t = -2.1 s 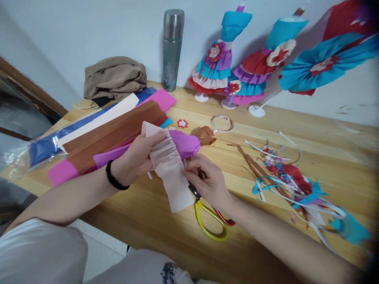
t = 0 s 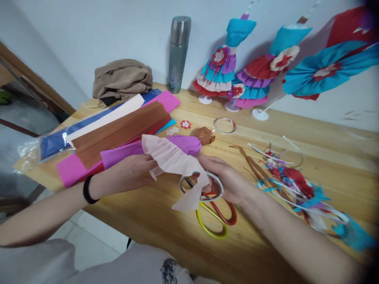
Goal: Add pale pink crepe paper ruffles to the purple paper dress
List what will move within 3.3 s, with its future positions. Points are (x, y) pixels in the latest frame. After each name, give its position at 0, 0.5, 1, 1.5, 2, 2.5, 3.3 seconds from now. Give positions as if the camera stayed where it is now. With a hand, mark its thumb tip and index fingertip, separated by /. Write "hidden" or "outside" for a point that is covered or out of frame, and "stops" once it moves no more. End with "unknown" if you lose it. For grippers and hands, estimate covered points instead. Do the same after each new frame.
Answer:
purple paper dress on a stand: (185, 146) (191, 146) (196, 145) (197, 146) (200, 144) stops
pale pink crepe paper strip: (178, 164) (204, 160) (196, 164) (193, 168) (191, 166) (191, 166) (194, 168)
thin white tape roll: (202, 185) (212, 183) (222, 181) (227, 176) (225, 171) (228, 175) (226, 176)
left hand: (159, 180)/(171, 176) (180, 168)/(187, 168) (184, 180)/(189, 179) (180, 154)/(173, 162) (174, 148)/(161, 153) (165, 144)/(173, 147) unknown

